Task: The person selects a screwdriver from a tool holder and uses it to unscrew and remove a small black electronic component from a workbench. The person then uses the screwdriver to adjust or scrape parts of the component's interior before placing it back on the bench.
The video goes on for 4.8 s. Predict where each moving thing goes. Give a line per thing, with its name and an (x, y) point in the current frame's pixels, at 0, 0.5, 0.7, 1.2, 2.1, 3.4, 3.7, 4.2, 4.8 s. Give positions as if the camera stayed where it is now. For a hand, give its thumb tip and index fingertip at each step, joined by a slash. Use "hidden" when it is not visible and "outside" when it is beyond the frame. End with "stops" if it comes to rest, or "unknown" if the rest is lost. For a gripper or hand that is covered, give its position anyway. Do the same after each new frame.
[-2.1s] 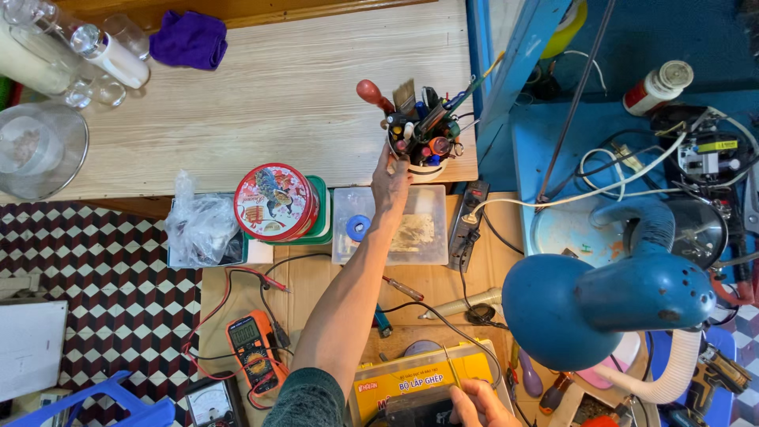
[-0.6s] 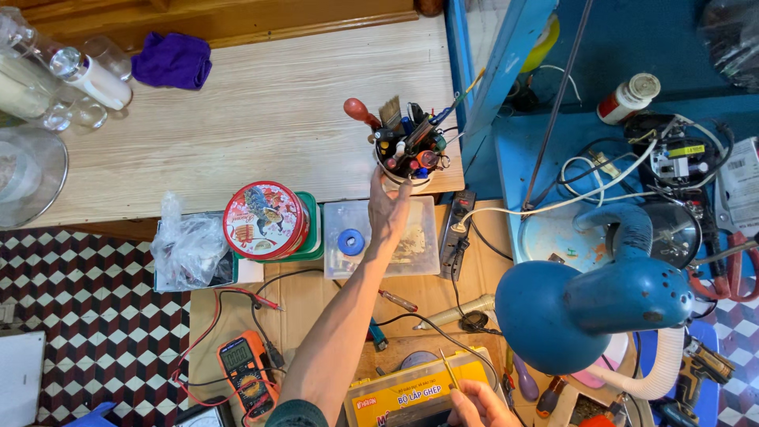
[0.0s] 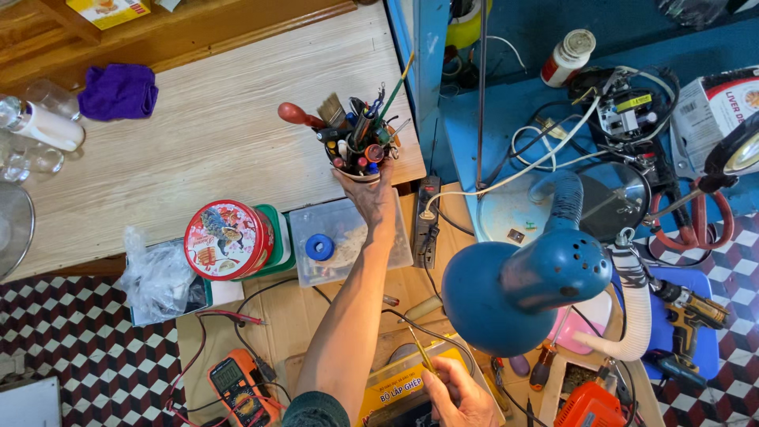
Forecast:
white cup full of tools: (362, 149) (360, 155) (360, 157) (358, 161) (360, 150) (342, 142) (344, 151) (340, 158) (340, 156)
thin yellow screwdriver: (426, 359) (424, 360) (424, 361) (424, 351) (385, 292) (388, 287) (387, 287) (378, 289) (374, 290)
left hand: (391, 161)/(331, 170) (354, 177)/(322, 158) (330, 164)/(321, 139) (371, 195)/(320, 177) (350, 161)/(350, 147) (365, 158)/(349, 149) (351, 182)/(339, 166) (330, 189)/(316, 178) (314, 163)/(312, 158)
right hand: (426, 378)/(428, 362) (425, 378)/(426, 364) (425, 379)/(425, 364) (418, 373)/(421, 350) (386, 289)/(377, 276) (388, 283)/(383, 274) (386, 284)/(382, 274) (377, 289)/(373, 281) (373, 292)/(368, 285)

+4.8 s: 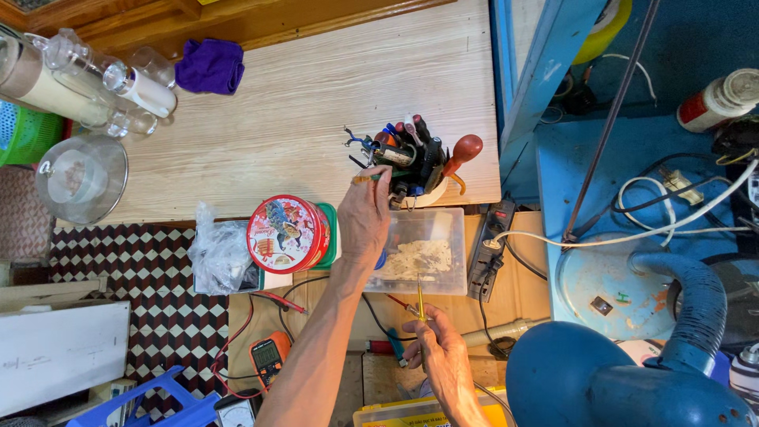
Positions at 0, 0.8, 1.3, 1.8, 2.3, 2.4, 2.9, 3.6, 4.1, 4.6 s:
white cup full of tools: (416, 168) (416, 168) (416, 168) (410, 164) (413, 172) (409, 173) (398, 171) stops
thin yellow screwdriver: (422, 318) (423, 323) (422, 324) (427, 325) (432, 324) (432, 324) (421, 330) (421, 329) (413, 332) (422, 356)
black-handled screwdriver: hidden hidden hidden hidden (400, 172) (403, 176) (411, 198) (401, 199) (377, 171) (382, 335)
left hand: (385, 178)/(384, 171) (401, 195)/(389, 180) (384, 193)/(379, 181) (461, 178)/(431, 141) (395, 173)/(388, 155) (397, 174)/(393, 156) (377, 188)/(365, 177) (424, 236)/(421, 203) (384, 164)/(369, 158) (379, 373)/(364, 353)
right hand: (421, 323)/(417, 309) (422, 328)/(420, 311) (421, 331)/(420, 314) (427, 336)/(427, 318) (431, 332)/(427, 316) (431, 332)/(429, 316) (422, 337)/(418, 319) (420, 338)/(416, 323) (411, 339)/(407, 325) (420, 334)/(408, 334)

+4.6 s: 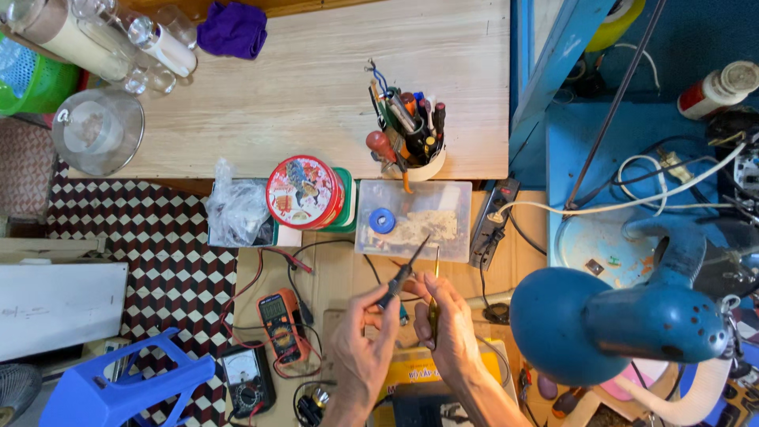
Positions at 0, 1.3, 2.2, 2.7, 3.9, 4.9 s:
thin yellow screwdriver: (434, 302) outside outside outside outside outside
black-handled screwdriver: (400, 279) (523, 415) (531, 411) (536, 403) (567, 401) (571, 407)
left hand: (399, 307)/(385, 291) (504, 358)/(502, 333) (526, 359)/(524, 344) (524, 352)/(529, 344) (524, 355)/(539, 353) (533, 364)/(539, 352)
right hand: (434, 281)/(420, 284) outside/(523, 407) outside (558, 424)/(540, 422) outside/(580, 409) outside

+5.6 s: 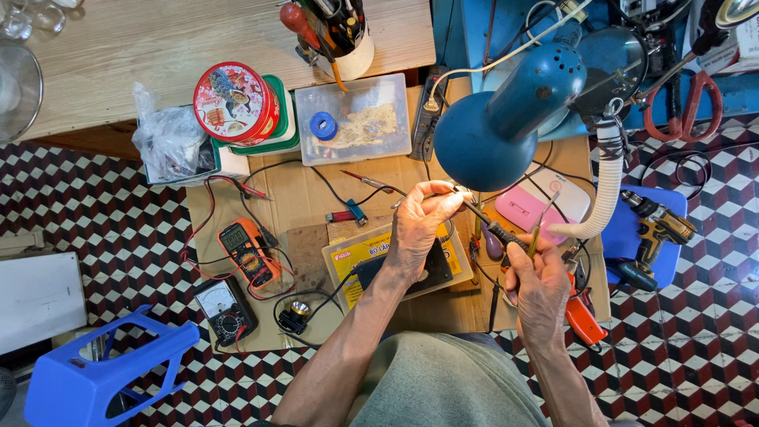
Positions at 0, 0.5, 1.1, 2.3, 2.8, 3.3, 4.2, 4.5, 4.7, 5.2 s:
white cup full of tools: (340, 42) (340, 42) (340, 42) (340, 42) (340, 42) (340, 42) (340, 42) (332, 41) (337, 41) (345, 66)
thin yellow screwdriver: (534, 244) (532, 247) (527, 249) (514, 260) (529, 264) (506, 258) (467, 235) (482, 234) hidden hidden
black-handled screwdriver: (497, 230) (494, 231) (490, 231) (482, 244) (483, 227) (461, 219) (424, 214) (444, 210) (457, 214) (454, 221)
left hand: (455, 199)/(450, 187) (452, 201)/(444, 190) (454, 201)/(454, 191) (451, 203)/(447, 189) (434, 188)/(429, 181) (421, 192)/(421, 191) (355, 142)/(366, 141) (349, 69)/(356, 79) (349, 59)/(360, 66) (344, 96)/(362, 99)
right hand: (515, 251)/(518, 240) (505, 254)/(516, 244) (502, 256)/(513, 246) (509, 252)/(495, 261) (532, 250)/(505, 240) (501, 249)/(491, 233) (454, 231)/(441, 226) (468, 232)/(455, 225) (484, 235)/(469, 228) (482, 241)/(472, 237)

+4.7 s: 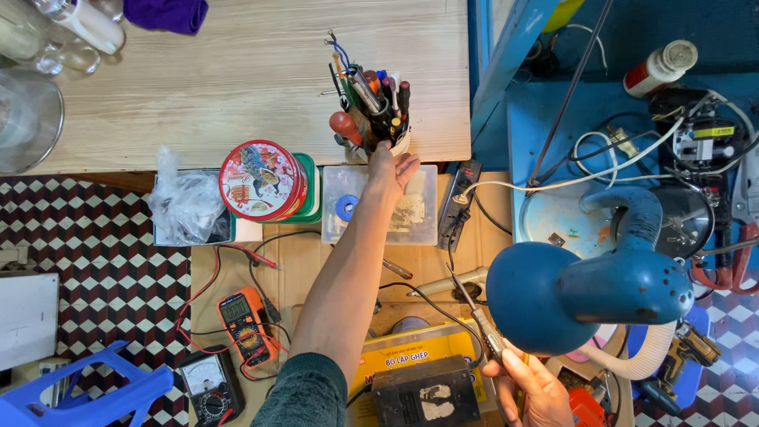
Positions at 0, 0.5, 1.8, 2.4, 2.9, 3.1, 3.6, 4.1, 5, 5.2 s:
white cup full of tools: (379, 123) (385, 152) (389, 209) (389, 216) (389, 209) (388, 207) (389, 206) (386, 209) (391, 203) (391, 203)
thin yellow screwdriver: hidden hidden (463, 343) (413, 287) (410, 274) (406, 266) (419, 259) (415, 243) (410, 256) (412, 229)
black-handled screwdriver: (484, 325) (480, 329) (433, 310) (397, 267) (395, 253) (393, 248) hidden hidden hidden hidden
left hand: (388, 141)/(397, 147) (379, 179)/(396, 182) (392, 213)/(370, 176) (363, 217)/(353, 193) (363, 224)/(354, 202) (362, 226)/(353, 202) (358, 224)/(352, 203) (360, 222)/(349, 196) (385, 200)/(369, 184) (386, 197)/(366, 186)
right hand: (514, 358)/(495, 341) (509, 361)/(497, 350) (441, 340)/(454, 322) (395, 286)/(404, 265) (395, 271)/(407, 254) (392, 265)/(403, 250) (403, 262)/(401, 258) (398, 245)/(397, 225) (405, 267)/(400, 238) (413, 249)/(413, 214)

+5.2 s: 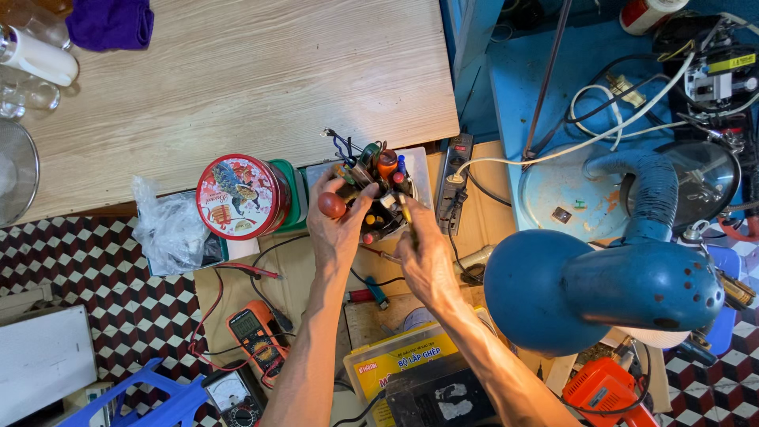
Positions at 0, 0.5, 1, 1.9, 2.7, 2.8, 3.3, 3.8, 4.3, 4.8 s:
white cup full of tools: (378, 195) (378, 195) (376, 198) (376, 208) (373, 216) (373, 216) (365, 220) stops
thin yellow screwdriver: (407, 218) (384, 231) (381, 233) (408, 234) (394, 248) (392, 250) (392, 258) hidden hidden hidden
left hand: (371, 190)/(348, 180) (363, 188)/(351, 190) (361, 202)/(349, 191) (361, 215)/(344, 178) (351, 231)/(334, 218) (350, 231)/(329, 219) (348, 239)/(331, 225) (351, 241)/(334, 227) (350, 244)/(333, 231) (344, 247)/(328, 233)
right hand: (411, 240)/(406, 201) (390, 252)/(385, 209) (390, 248)/(385, 203) (410, 252)/(405, 203) (405, 273)/(391, 233) (406, 276)/(391, 237) (403, 275)/(387, 239) (405, 239)/(388, 197) (386, 275)/(367, 219) (378, 273)/(361, 219)

